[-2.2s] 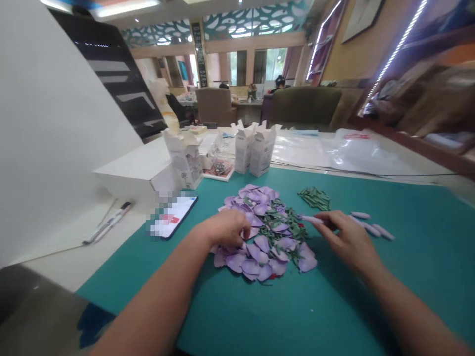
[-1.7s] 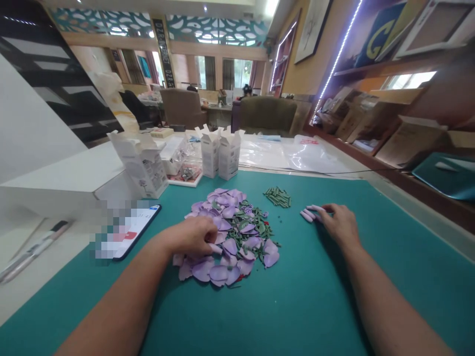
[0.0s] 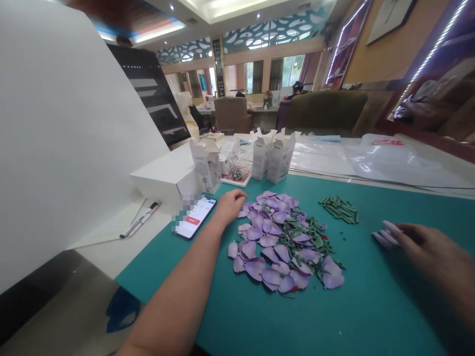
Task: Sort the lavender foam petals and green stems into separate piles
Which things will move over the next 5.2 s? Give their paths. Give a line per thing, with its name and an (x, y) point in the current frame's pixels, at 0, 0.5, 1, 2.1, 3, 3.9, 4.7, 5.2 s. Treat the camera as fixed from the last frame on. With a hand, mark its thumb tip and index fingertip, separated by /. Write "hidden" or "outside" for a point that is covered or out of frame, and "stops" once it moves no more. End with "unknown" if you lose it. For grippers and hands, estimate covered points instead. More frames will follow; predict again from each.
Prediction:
lavender foam bud: (392, 228) (402, 230) (397, 232) hidden hidden hidden hidden hidden
lavender foam bud: hidden hidden hidden hidden hidden (367, 227) (386, 226) (397, 225)
left hand: (244, 200)/(248, 200) (252, 208)/(252, 211) (255, 209)/(255, 212) (275, 211)/(270, 205) (282, 210)/(276, 207) (297, 221)/(293, 226) (284, 214)/(282, 221) (284, 214)/(283, 219)
right hand: (387, 228)/(390, 234) (398, 229)/(398, 233) (399, 232)/(398, 235) (391, 231)/(384, 230) (373, 237)/(366, 235) (365, 230)/(365, 232) unknown

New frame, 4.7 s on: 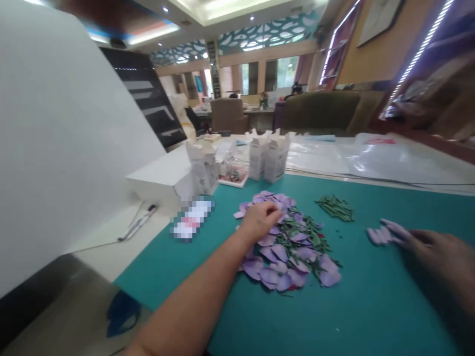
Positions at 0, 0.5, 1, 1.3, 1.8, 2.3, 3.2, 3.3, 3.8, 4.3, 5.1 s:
lavender foam bud: (376, 221) (387, 219) stops
left hand: (279, 213)/(277, 220) (279, 213)/(278, 218) (264, 198)/(269, 198) (261, 199)/(266, 199) (268, 213)/(275, 216) (253, 195)/(259, 196) (262, 200)/(259, 201) (261, 199)/(258, 198) (259, 202)/(256, 200) (324, 241)/(319, 242) (251, 200)/(246, 201)

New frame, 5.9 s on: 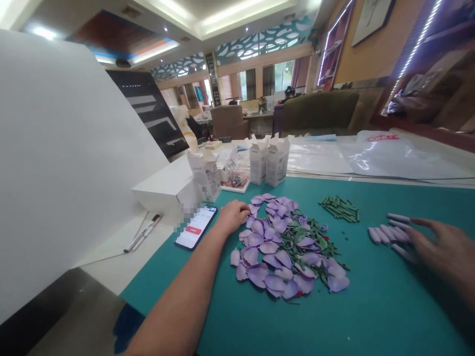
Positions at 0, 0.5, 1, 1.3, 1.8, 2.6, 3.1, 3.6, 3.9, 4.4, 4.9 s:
lavender foam bud: hidden hidden hidden hidden (331, 238) (383, 227) (369, 225) stops
left hand: (247, 212)/(250, 214) (256, 208)/(257, 210) (261, 211)/(255, 212) (266, 204)/(261, 208) (350, 248)/(329, 234) (288, 212)/(282, 214) (268, 203)/(264, 206) (257, 206)/(258, 208) (260, 205)/(258, 208) (265, 208)/(264, 212) (258, 205)/(258, 210)
right hand: (406, 229)/(406, 225) (404, 226)/(398, 223) (410, 223)/(401, 219) (415, 218)/(401, 214) (333, 251)/(322, 243) (376, 230)/(378, 220) (372, 226)/(372, 220) (434, 222)/(444, 217) (466, 249)/(457, 235) (401, 213)/(400, 214) (376, 206)/(379, 207)

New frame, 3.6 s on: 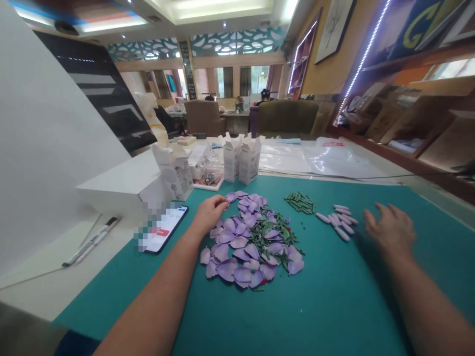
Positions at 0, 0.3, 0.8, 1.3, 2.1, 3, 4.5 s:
left hand: (227, 204)/(228, 206) (230, 203)/(228, 207) (234, 206)/(233, 210) (227, 203)/(228, 208) (224, 205)/(227, 206) (229, 222)/(237, 218) (245, 213)/(254, 211)
right hand: (359, 211)/(365, 207) (376, 230)/(372, 220) (340, 205)/(339, 207) (324, 201)/(326, 201) (328, 206)/(329, 206) (314, 214)/(308, 211) (307, 215)/(301, 216)

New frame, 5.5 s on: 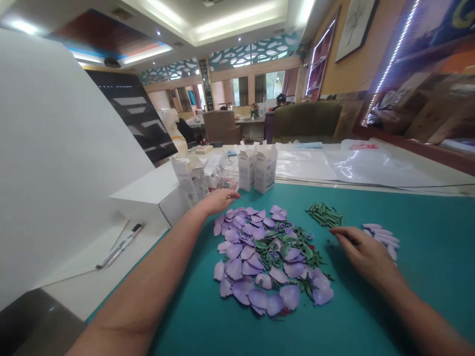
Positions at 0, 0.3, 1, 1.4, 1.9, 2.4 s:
right hand: (337, 235)/(330, 233) (336, 237)/(329, 235) (337, 237)/(330, 235) (336, 238)/(330, 235) (331, 245)/(328, 242) (335, 299)/(333, 289)

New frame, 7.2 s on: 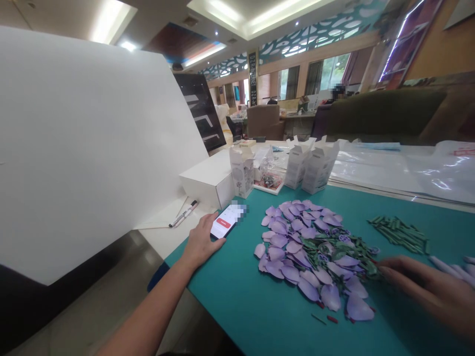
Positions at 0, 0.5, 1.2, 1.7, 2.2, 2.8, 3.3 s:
left hand: (222, 237)/(218, 214) (219, 237)/(216, 213) (245, 215)/(243, 202) (328, 235)/(338, 238) (319, 240)/(329, 244) (322, 274)/(320, 277) (323, 267)/(326, 269)

